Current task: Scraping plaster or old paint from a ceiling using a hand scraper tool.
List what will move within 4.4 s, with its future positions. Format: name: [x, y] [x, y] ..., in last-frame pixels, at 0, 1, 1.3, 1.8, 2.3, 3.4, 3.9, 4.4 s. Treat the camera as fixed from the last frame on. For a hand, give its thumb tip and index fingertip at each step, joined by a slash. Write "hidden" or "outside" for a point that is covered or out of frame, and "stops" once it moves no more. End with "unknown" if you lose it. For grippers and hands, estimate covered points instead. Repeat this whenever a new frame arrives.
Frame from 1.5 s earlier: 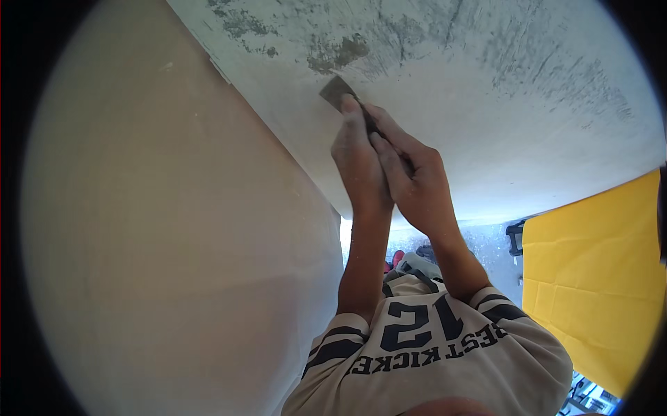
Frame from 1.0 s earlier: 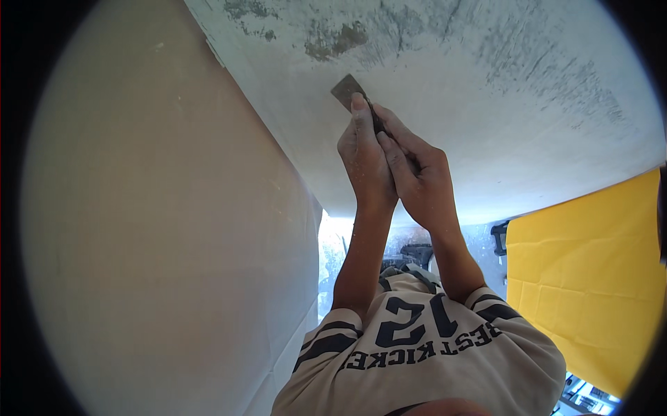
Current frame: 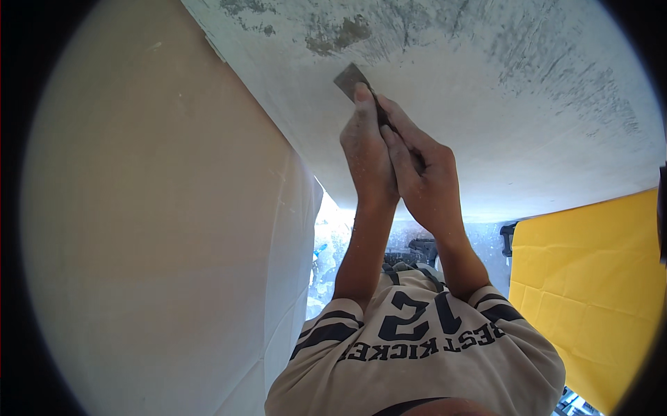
left hand: [356, 96]/[389, 115] [358, 99]/[390, 120] [365, 99]/[397, 123] [353, 90]/[386, 112] [347, 89]/[383, 110] [353, 97]/[379, 123] [371, 91]/[392, 127] [361, 86]/[386, 130]
right hand: [397, 140]/[387, 106] [394, 146]/[386, 108] [399, 145]/[392, 110] [397, 139]/[385, 103] [386, 134]/[376, 99] [384, 144]/[378, 109] [398, 140]/[398, 104] [395, 148]/[388, 106]

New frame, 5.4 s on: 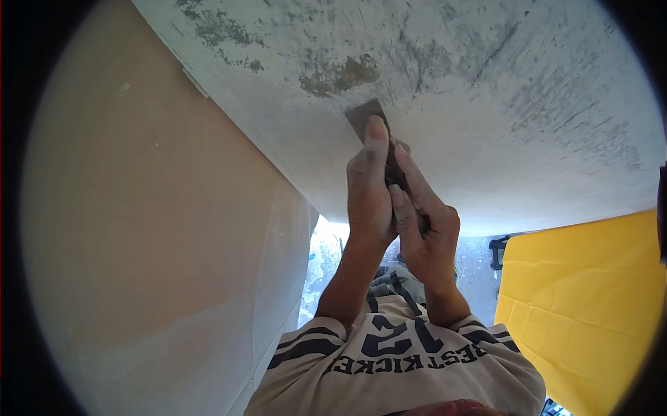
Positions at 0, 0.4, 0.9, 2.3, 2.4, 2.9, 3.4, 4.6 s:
metal hand scraper: [392, 154] [391, 166] [374, 166] [377, 156] [386, 161] [395, 165] [385, 153] [377, 154]
left hand: [361, 130]/[402, 164] [369, 142]/[393, 181] [354, 145]/[375, 184] [341, 136]/[386, 180] [351, 142]/[392, 180] [358, 139]/[397, 180] [355, 134]/[389, 154] [341, 135]/[383, 170]
right hand: [401, 199]/[403, 157] [399, 196]/[397, 160] [385, 193]/[374, 161] [394, 208]/[378, 173] [396, 205]/[384, 169] [407, 207]/[390, 170] [405, 199]/[389, 161] [397, 197]/[381, 159]

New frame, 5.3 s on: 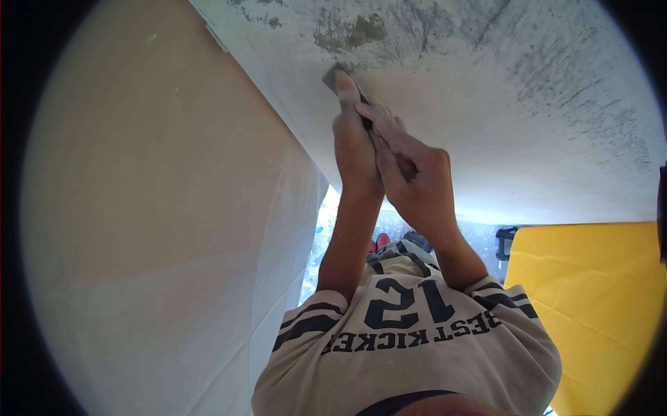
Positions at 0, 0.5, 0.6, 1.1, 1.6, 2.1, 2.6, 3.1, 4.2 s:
metal hand scraper: [363, 106] [359, 100] [377, 116] [367, 108] [371, 108] [356, 100] [342, 104] [329, 96] [357, 92]
left hand: [332, 85]/[374, 123] [329, 86]/[373, 126] [337, 89]/[379, 130] [331, 83]/[371, 118] [331, 81]/[370, 120] [324, 77]/[363, 121] [310, 79]/[349, 119] [300, 72]/[337, 121] [317, 64]/[364, 101]
right hand: [384, 150]/[371, 114] [386, 152]/[372, 112] [392, 156]/[378, 115] [387, 153]/[372, 112] [388, 146]/[374, 110] [377, 144]/[361, 105] [364, 146]/[348, 109] [356, 149]/[338, 105] [382, 137]/[368, 96]

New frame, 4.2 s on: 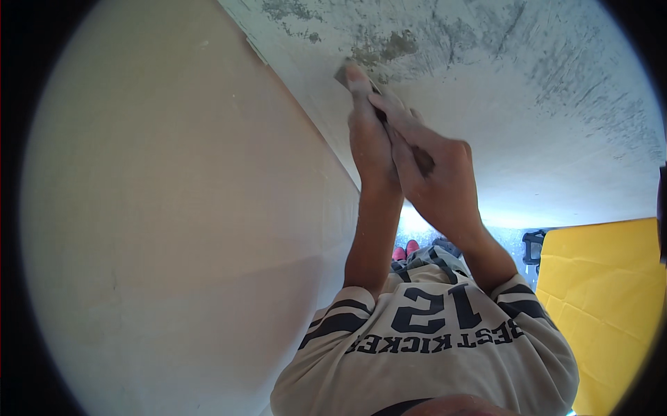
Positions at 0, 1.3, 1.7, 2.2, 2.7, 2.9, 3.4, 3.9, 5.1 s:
metal hand scraper: [377, 102] [372, 78] [383, 99] [417, 164] [391, 140] [421, 115] [422, 136] [419, 117] [430, 128]
left hand: [339, 78]/[385, 110] [340, 53]/[378, 98] [342, 74]/[382, 109] [402, 142]/[423, 165] [367, 153]/[387, 141] [386, 107]/[420, 106] [393, 114]/[421, 124] [396, 103]/[426, 131] [411, 114]/[440, 137]
right hand: [404, 143]/[388, 105] [405, 120]/[389, 86] [397, 128]/[381, 96] [429, 182]/[421, 154] [410, 182]/[401, 128] [439, 140]/[429, 99] [436, 163]/[433, 124] [423, 144]/[432, 105] [443, 157]/[438, 123]

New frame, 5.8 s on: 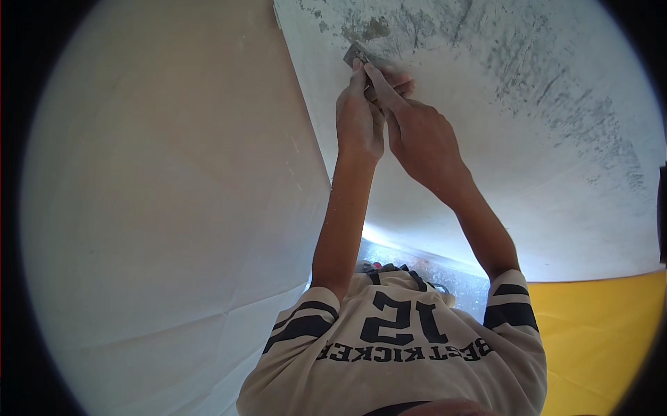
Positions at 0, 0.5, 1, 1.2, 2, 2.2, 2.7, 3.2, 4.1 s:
metal hand scraper: [370, 83] [354, 97] [367, 92] [384, 103] [389, 101] [381, 85] [368, 75] [366, 75] [363, 66]
left hand: [351, 67]/[386, 69] [341, 81]/[367, 88] [349, 82]/[380, 95] [367, 85]/[398, 101] [377, 83]/[406, 99] [366, 71]/[394, 84] [358, 63]/[381, 70] [349, 60]/[374, 69] [348, 55]/[375, 64]
right hand: [391, 111]/[376, 71] [365, 132]/[365, 118] [373, 137]/[370, 116] [389, 137]/[387, 112] [396, 138]/[396, 105] [391, 125]/[389, 89] [378, 112]/[377, 83] [378, 112]/[375, 80] [380, 101]/[374, 70]

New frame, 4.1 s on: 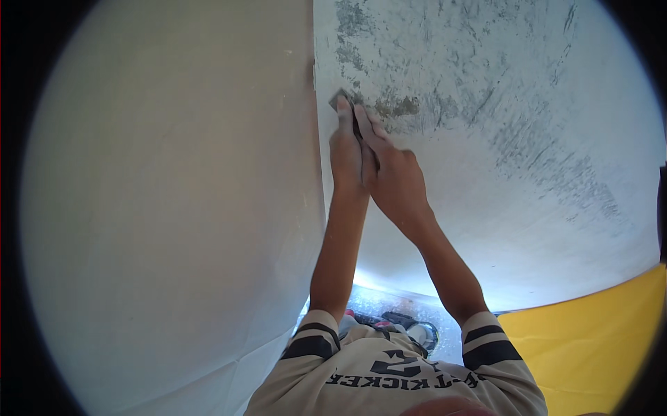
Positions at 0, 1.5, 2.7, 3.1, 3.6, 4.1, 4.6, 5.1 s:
metal hand scraper: [354, 122] [341, 109] [357, 156] [340, 142] [311, 103] [323, 85] [346, 94] [399, 187]
left hand: [340, 109]/[366, 120] [328, 94]/[351, 100] [343, 135]/[361, 155] [328, 126]/[348, 133] [297, 83]/[323, 97] [307, 73]/[335, 80] [334, 88]/[361, 85] [391, 172]/[404, 201]
right hand: [371, 158]/[365, 127] [360, 141]/[353, 105] [365, 180]/[368, 149] [350, 158]/[351, 128] [320, 131]/[318, 95] [331, 112]/[325, 77] [361, 121]/[351, 89] [399, 225]/[408, 192]

